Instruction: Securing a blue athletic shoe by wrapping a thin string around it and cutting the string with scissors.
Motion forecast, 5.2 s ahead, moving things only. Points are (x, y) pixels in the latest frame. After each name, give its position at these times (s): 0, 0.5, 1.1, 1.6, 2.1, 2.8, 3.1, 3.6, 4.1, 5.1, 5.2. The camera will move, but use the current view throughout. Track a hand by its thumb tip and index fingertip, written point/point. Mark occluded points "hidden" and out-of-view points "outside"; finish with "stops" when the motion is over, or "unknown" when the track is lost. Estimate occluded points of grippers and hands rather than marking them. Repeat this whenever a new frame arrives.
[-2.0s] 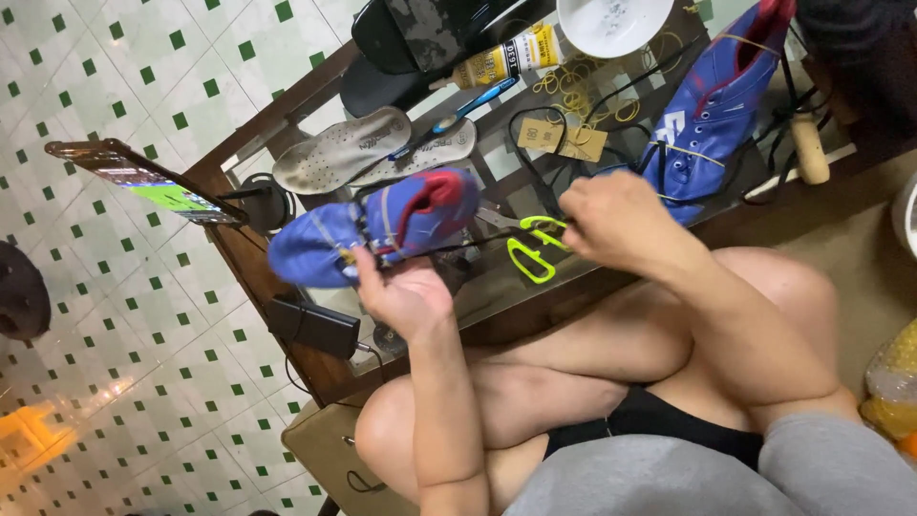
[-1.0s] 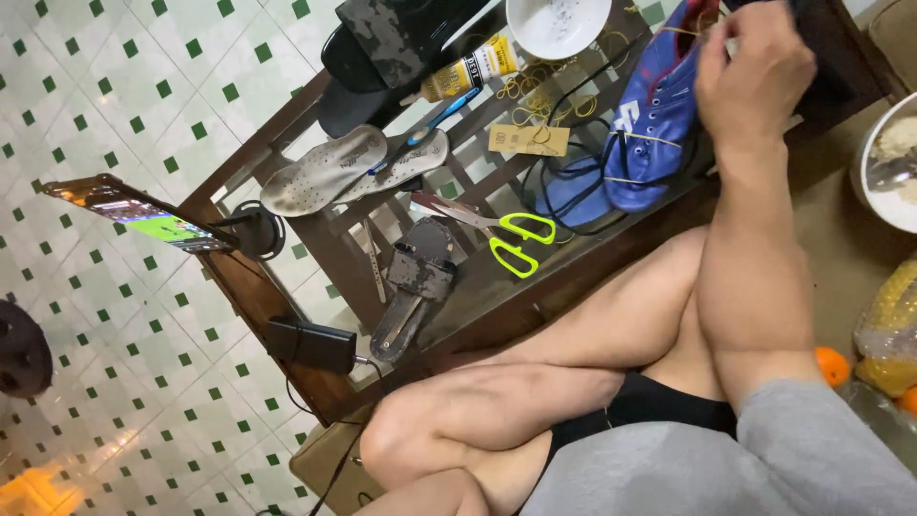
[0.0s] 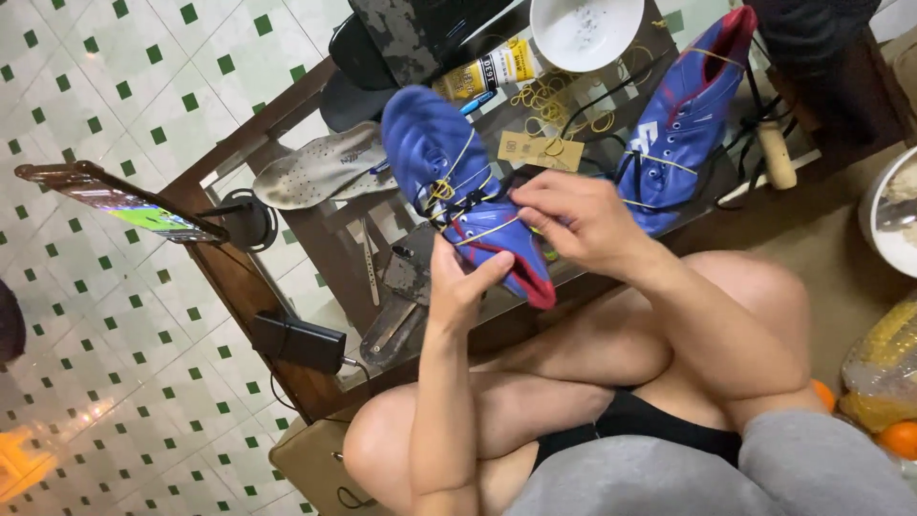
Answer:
blue athletic shoe with red lining: (461, 198) (482, 195) (482, 202) (470, 197) (535, 202) (537, 193) (537, 193) (568, 184) (553, 184) (482, 164) (490, 166)
yellow rubber band: (490, 231) (488, 237) (483, 255) (477, 251) (538, 260) (550, 250) (551, 250) (554, 255) (556, 264) (496, 242) (490, 250)
black shoelace: (458, 204) (473, 198) (474, 202) (462, 200) (512, 197) (507, 198) (506, 195) (537, 186) (517, 185) (474, 176) (475, 178)
left hand: (512, 259)/(477, 216) (531, 274)/(490, 217) (507, 277)/(482, 228) (520, 265)/(483, 225) (525, 258)/(518, 231) (516, 239)/(521, 239) (513, 237)/(511, 249) (539, 261)/(510, 266) (576, 301)/(517, 289) (518, 255)/(487, 268) (511, 256)/(487, 270)
right hand: (523, 214)/(510, 206) (523, 235)/(521, 232) (512, 267)/(511, 264) (517, 258)/(512, 267) (521, 212)/(514, 209) (525, 212)/(513, 197) (526, 207)/(525, 197) (543, 195)/(539, 181) (536, 196)/(533, 185) (514, 233)/(507, 233) (517, 235)/(505, 241)

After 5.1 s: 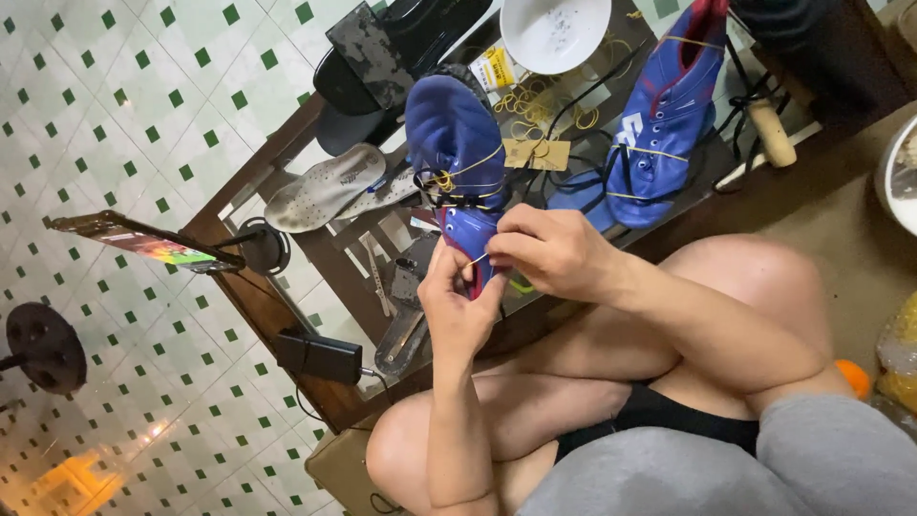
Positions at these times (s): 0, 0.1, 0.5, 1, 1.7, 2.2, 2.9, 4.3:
blue athletic shoe with red lining: (460, 183) (468, 185) (459, 182) (468, 180) (438, 194) (392, 250) (384, 259) (454, 229)
yellow rubber band: (480, 258) (474, 266) (480, 259) (482, 247) (467, 241) (429, 252) (397, 247) (479, 292)
black shoelace: (456, 195) (457, 196) (451, 194) (466, 191) (463, 196) (443, 232) (472, 283) (452, 240)
left hand: (505, 267)/(475, 282) (499, 269)/(475, 285) (500, 265)/(476, 275) (519, 273)/(455, 229) (492, 274)/(423, 225) (435, 259)/(421, 245) (389, 249)/(401, 250) (474, 265)/(443, 227)
right hand: (494, 249)/(487, 250) (496, 251)/(486, 257) (490, 244)/(491, 243) (502, 228)/(508, 238) (513, 249)/(533, 260) (494, 313)/(487, 320) (520, 288)/(534, 284) (496, 282)/(498, 280)

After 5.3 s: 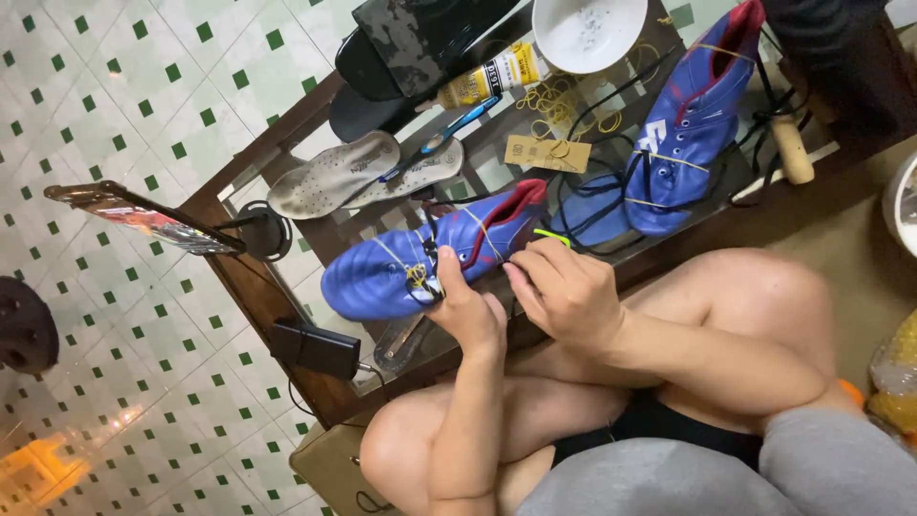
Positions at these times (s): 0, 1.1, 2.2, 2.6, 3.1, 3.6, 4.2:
blue athletic shoe with red lining: (433, 255) (406, 254) (413, 249) (400, 247) (418, 258) (388, 262) (405, 238)
yellow rubber band: (484, 234) (476, 234) (521, 223) (528, 195) (503, 224) (508, 223) (511, 235)
black shoelace: (430, 258) (518, 281) (488, 273) (487, 250) (488, 246) (488, 251) (514, 276)
left hand: (446, 244)/(417, 251) (400, 250)/(394, 249) (392, 238)/(398, 227) (386, 239)/(410, 233) (391, 243)/(429, 232) (370, 251)/(402, 246) (410, 243)/(364, 232)
right hand: (510, 262)/(512, 256) (544, 238)/(542, 254) (539, 195)/(534, 200) (568, 158)/(562, 165) (546, 215)/(524, 186) (509, 222)/(519, 221) (526, 236)/(522, 230)

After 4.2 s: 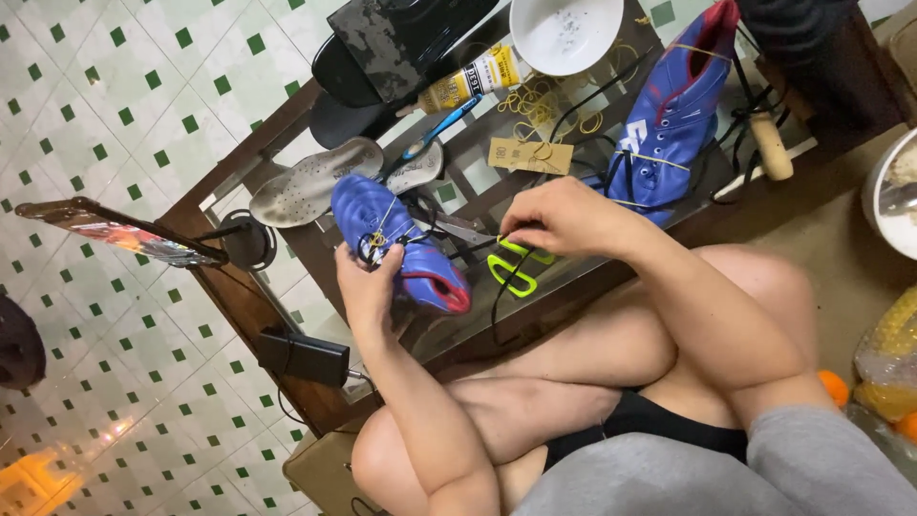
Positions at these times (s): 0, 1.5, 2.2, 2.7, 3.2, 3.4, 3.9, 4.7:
yellow rubber band: (500, 238) (478, 226) (474, 234) (472, 237) (472, 249) (502, 236) (482, 222) (467, 225)
black shoelace: (504, 280) (493, 272) (460, 247) (470, 264) (479, 286) (497, 279) (497, 263) (494, 202)
left hand: (399, 248)/(353, 238) (476, 233)/(481, 233) (438, 257)/(438, 256) (447, 251)/(449, 254) (427, 271)/(432, 274) (471, 251)/(471, 214) (484, 233)/(494, 237) (447, 242)/(462, 250)
right hand: (515, 239)/(511, 233) (481, 231)/(484, 225) (498, 230)/(497, 235) (495, 228)/(494, 231) (500, 241)/(494, 240) (520, 231)/(512, 229) (526, 190)/(522, 177) (537, 177)/(534, 175)

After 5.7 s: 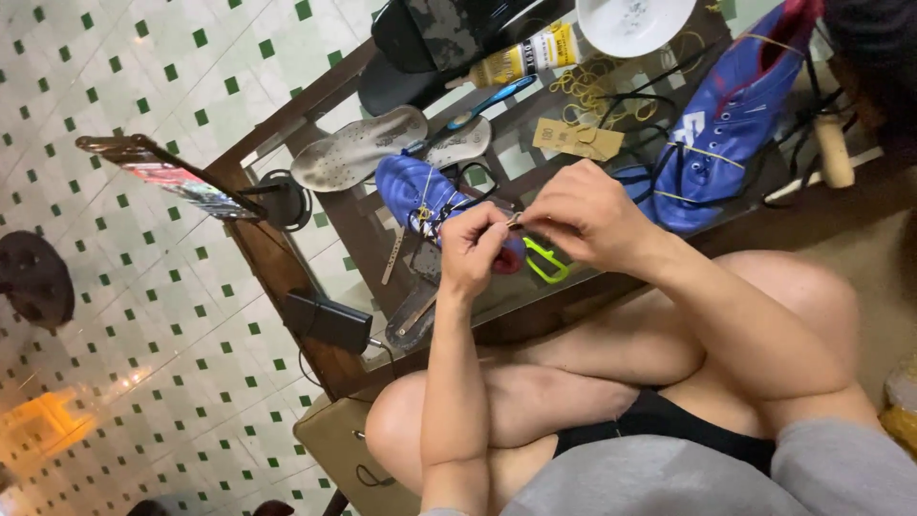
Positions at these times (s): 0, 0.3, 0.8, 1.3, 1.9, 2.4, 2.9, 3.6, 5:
yellow rubber band: (513, 221) (518, 224) (523, 208) (530, 205) (535, 209) (539, 204) (539, 213) (533, 201) (520, 169)
black shoelace: (516, 222) (522, 221) (528, 207) (526, 206) (526, 213) (527, 212) (533, 215) (496, 228) (517, 265)
left hand: (506, 227)/(510, 247) (501, 229)/(510, 245) (505, 232)/(509, 190) (521, 214)/(521, 207) (516, 221)/(516, 224) (514, 224)/(514, 226) (532, 212)/(531, 218) (497, 239)/(485, 217) (464, 327)/(499, 290)
right hand: (529, 217)/(525, 220) (534, 231)/(515, 201) (547, 215)/(532, 193) (555, 208)/(541, 195) (553, 199)/(537, 174) (556, 194)/(540, 173) (548, 209)/(539, 192) (557, 205)/(544, 198) (575, 186)/(553, 135)

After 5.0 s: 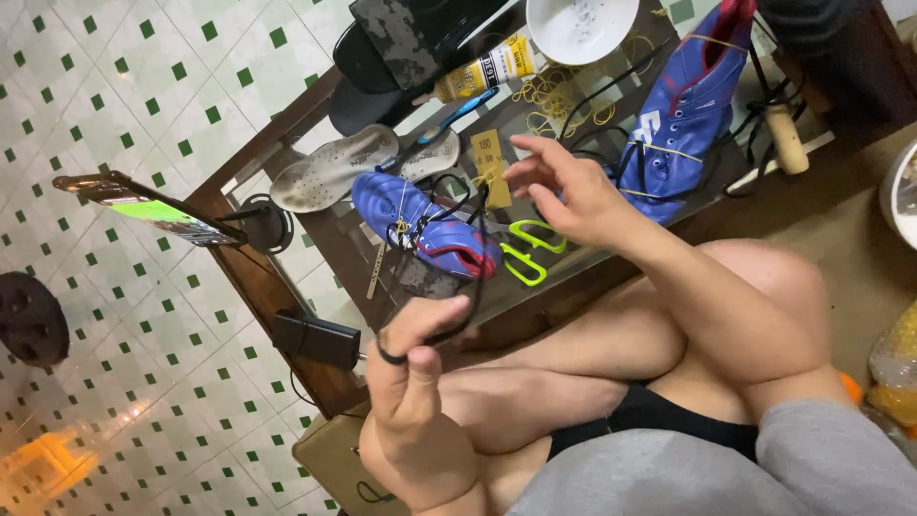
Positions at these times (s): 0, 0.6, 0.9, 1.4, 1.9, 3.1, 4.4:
yellow rubber band: (484, 183) (502, 220) (497, 231) (517, 212) (538, 173) (627, 98) hidden
black shoelace: (476, 280) (475, 295) (462, 297) (471, 246) (518, 207) (497, 172) (552, 198)
left hand: (426, 344)/(462, 304) (428, 363)/(466, 312) (420, 359)/(465, 300) (445, 325)/(468, 255) (511, 224)/(506, 211) (367, 247)/(358, 235) (472, 251)/(464, 233)
right hand: (538, 196)/(512, 149) (520, 237)/(483, 206) (509, 226)/(495, 220) (532, 211)/(525, 216) (556, 170)/(546, 173) (631, 108)/(618, 94) (528, 232)/(538, 233)

